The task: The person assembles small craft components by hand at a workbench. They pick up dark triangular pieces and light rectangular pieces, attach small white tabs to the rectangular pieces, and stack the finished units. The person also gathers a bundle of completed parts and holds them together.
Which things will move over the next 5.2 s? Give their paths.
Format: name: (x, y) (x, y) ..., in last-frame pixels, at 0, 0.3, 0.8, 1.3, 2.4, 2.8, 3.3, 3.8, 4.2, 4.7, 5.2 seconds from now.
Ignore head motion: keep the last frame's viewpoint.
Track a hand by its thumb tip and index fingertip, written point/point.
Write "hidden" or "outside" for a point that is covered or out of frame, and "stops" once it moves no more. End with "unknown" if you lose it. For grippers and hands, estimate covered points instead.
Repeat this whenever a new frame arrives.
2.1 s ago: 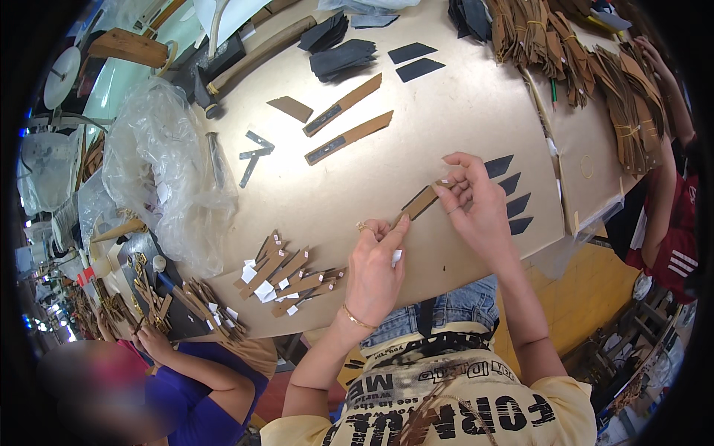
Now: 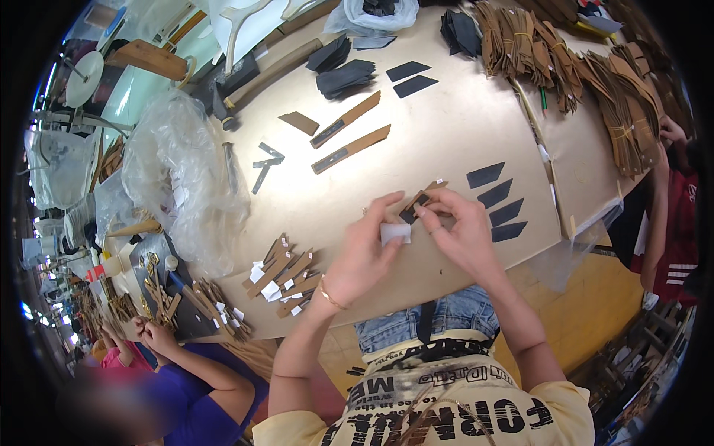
brown leather strip: (419, 201) (420, 201) (417, 200) (418, 198) (418, 202) (406, 227) hidden hidden hidden hidden hidden
white paper tab: (395, 233) (402, 231) (401, 226) (401, 224) (398, 209) (382, 232) hidden hidden hidden hidden hidden
brown leather strip: (351, 148) (351, 148) (351, 148) (351, 148) (351, 148) (351, 148) (351, 148) (351, 150) (351, 156) (421, 254) (379, 229)
left hand: (398, 238)/(400, 202) (398, 223)/(392, 220) (398, 208)/(401, 179) (398, 204)/(408, 185) (401, 230)/(410, 207) (404, 240)/(397, 227) (180, 201)/(175, 204) (170, 206)/(163, 214) (159, 215)/(160, 218) (360, 234)/(362, 211) (375, 248)/(376, 245)
right hand: (424, 210)/(425, 198) (424, 211)/(426, 198) (422, 211)/(424, 197) (423, 213)/(423, 198) (428, 202)/(425, 174) (424, 234)/(424, 214) (433, 218)/(431, 199) (383, 151)/(370, 130) (372, 158)/(364, 145) (442, 246)/(418, 243) (400, 130)/(409, 92)

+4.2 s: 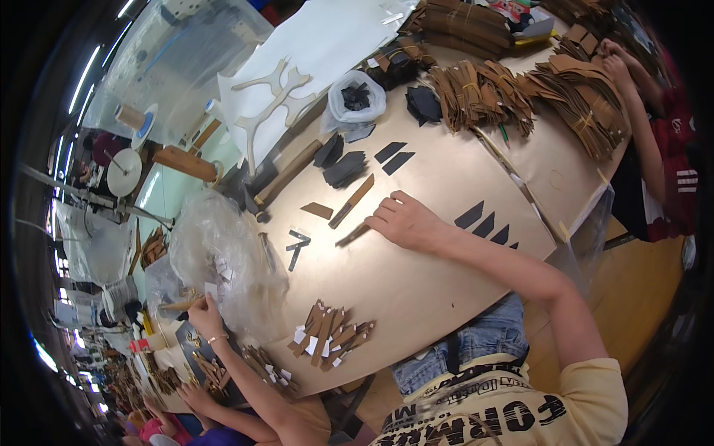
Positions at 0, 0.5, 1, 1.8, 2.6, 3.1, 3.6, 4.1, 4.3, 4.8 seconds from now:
brown leather strip: (361, 230) (423, 289) (394, 281) (443, 283) (423, 262) stops
black angled leather piece: (397, 163) (397, 163) (394, 166) (425, 257) stops
left hand: (205, 295)/(206, 298) (378, 287)/(376, 270) (394, 298)/(395, 296) (435, 303)/(434, 295) (406, 276)/(404, 268) (404, 278)/(408, 270) (407, 290)/(412, 273) stops
right hand: (379, 228)/(370, 218) (440, 281)/(422, 283) (396, 200)/(397, 167) (456, 271)/(444, 260) (441, 261)/(443, 248) (439, 259)/(441, 246) (440, 259)/(443, 242) (447, 255)/(450, 234) (445, 256)/(449, 235) (452, 263)/(441, 250)

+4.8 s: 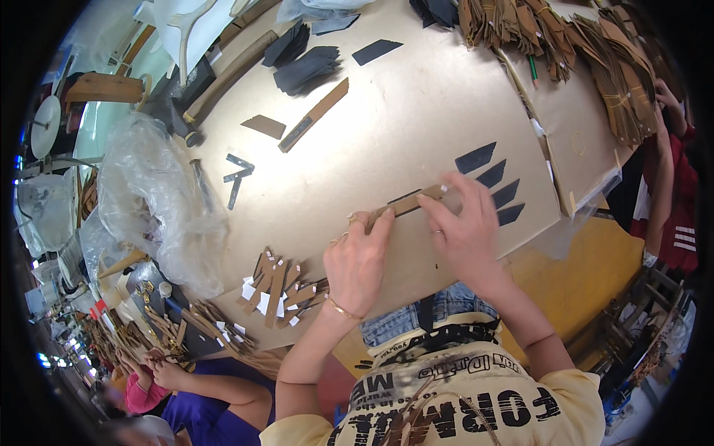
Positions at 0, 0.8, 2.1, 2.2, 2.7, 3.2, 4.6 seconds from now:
brown leather strip: (406, 204) (413, 194) (403, 193) (402, 193) (403, 192) (402, 190) (398, 199)
white paper tab: hidden hidden (385, 231) (400, 235) (405, 230) (405, 232) (387, 197)
left hand: (379, 231)/(387, 213) (393, 218)/(379, 198) (385, 222)/(381, 186) (387, 228)/(381, 190) (394, 240)/(387, 222) (392, 228)/(388, 222) (380, 222)/(386, 200)
right hand: (441, 210)/(431, 193) (402, 214)/(402, 196) (409, 202)/(410, 193) (408, 202)/(409, 194) (408, 201)/(409, 193) (406, 199)/(407, 190) (410, 225)/(403, 203)

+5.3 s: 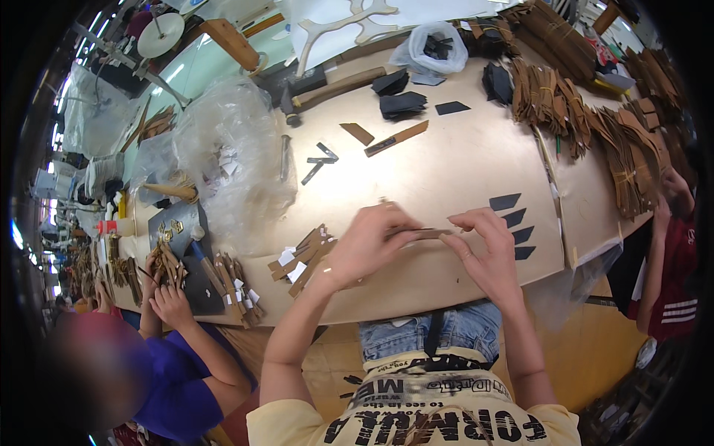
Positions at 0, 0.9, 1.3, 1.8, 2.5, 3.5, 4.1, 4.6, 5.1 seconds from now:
brown leather strip: (397, 138) (397, 138) (397, 138) (414, 179) (408, 211) (438, 216) (443, 213) stops
black angled leather piece: (452, 108) (452, 108) (452, 108) (452, 108) (442, 139) (444, 209) stops
white paper tab: hidden hidden hidden (370, 203) hidden (401, 255) hidden hidden hidden
left hand: (416, 235)/(418, 226) (233, 169)/(226, 170) (202, 169)/(202, 180) (379, 204)/(370, 194) (394, 218)/(403, 214) (419, 224)/(419, 216) (421, 229)/(426, 220) (422, 232)/(431, 220) (422, 241)/(428, 226)
right hand: (453, 237)/(455, 226) outside (408, 185)/(406, 152) (427, 194)/(415, 174) (439, 167)/(448, 132) (453, 217)/(457, 202) (453, 215)/(463, 200) (453, 212)/(468, 200) (464, 211)/(474, 192)

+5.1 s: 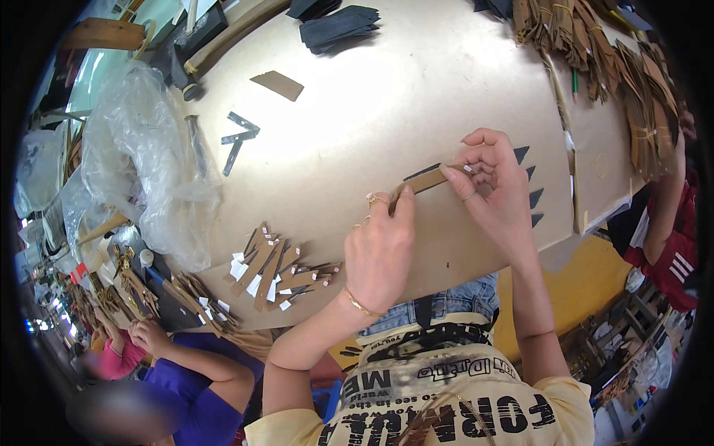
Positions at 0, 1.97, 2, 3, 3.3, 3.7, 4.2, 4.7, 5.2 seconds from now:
brown leather strip: (426, 181) (427, 168) (427, 168) (413, 178) (410, 181) (343, 209) (255, 247) hidden hidden
white paper tab: hidden (403, 193) (407, 193) (403, 174) (406, 167) (352, 186) hidden hidden hidden
bundle of tabbed brown strips: (274, 268) (274, 268) (274, 268) (274, 268) (274, 268) (274, 268) (297, 256) (305, 214) (294, 250)
left hand: (397, 213)/(402, 192) (398, 186)/(390, 140) (403, 189)/(395, 142) (392, 156)/(370, 142) (419, 219)/(407, 203) (243, 289)/(232, 282) (291, 264)/(255, 237) (307, 219)/(275, 209) (293, 251)/(261, 229)
right hand: (450, 171)/(464, 144) (427, 171)/(430, 170) (427, 170)/(430, 168) (437, 202)/(419, 176) (448, 156)/(441, 128) (385, 199)/(384, 181) (284, 235)/(275, 208) (282, 202)/(274, 188) (286, 244)/(277, 223)

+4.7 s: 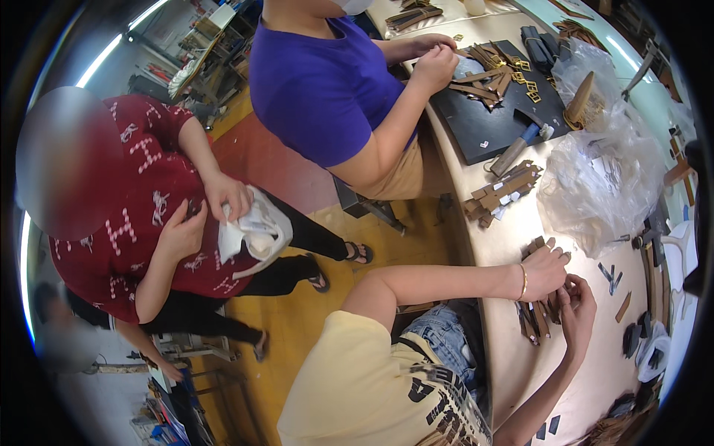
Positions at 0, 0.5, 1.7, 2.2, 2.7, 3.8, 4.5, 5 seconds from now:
bundle of tabbed brown strips: (543, 298) (536, 296) (535, 291) (537, 293) (522, 299) (529, 290) (500, 394) (492, 385)
left hand: (541, 299)/(551, 273) (537, 297)/(555, 273) (544, 286)/(562, 257) (542, 287)/(555, 273) (512, 310)/(537, 295) (516, 301)/(540, 291) (529, 367)/(510, 404) (518, 370)/(509, 395)
right hand: (563, 289)/(568, 280) (549, 297)/(558, 289) (543, 311)/(558, 295) (560, 294)/(563, 283) (511, 330)/(536, 313) (541, 319)/(551, 313) (533, 382)/(551, 353) (509, 411)/(534, 404)

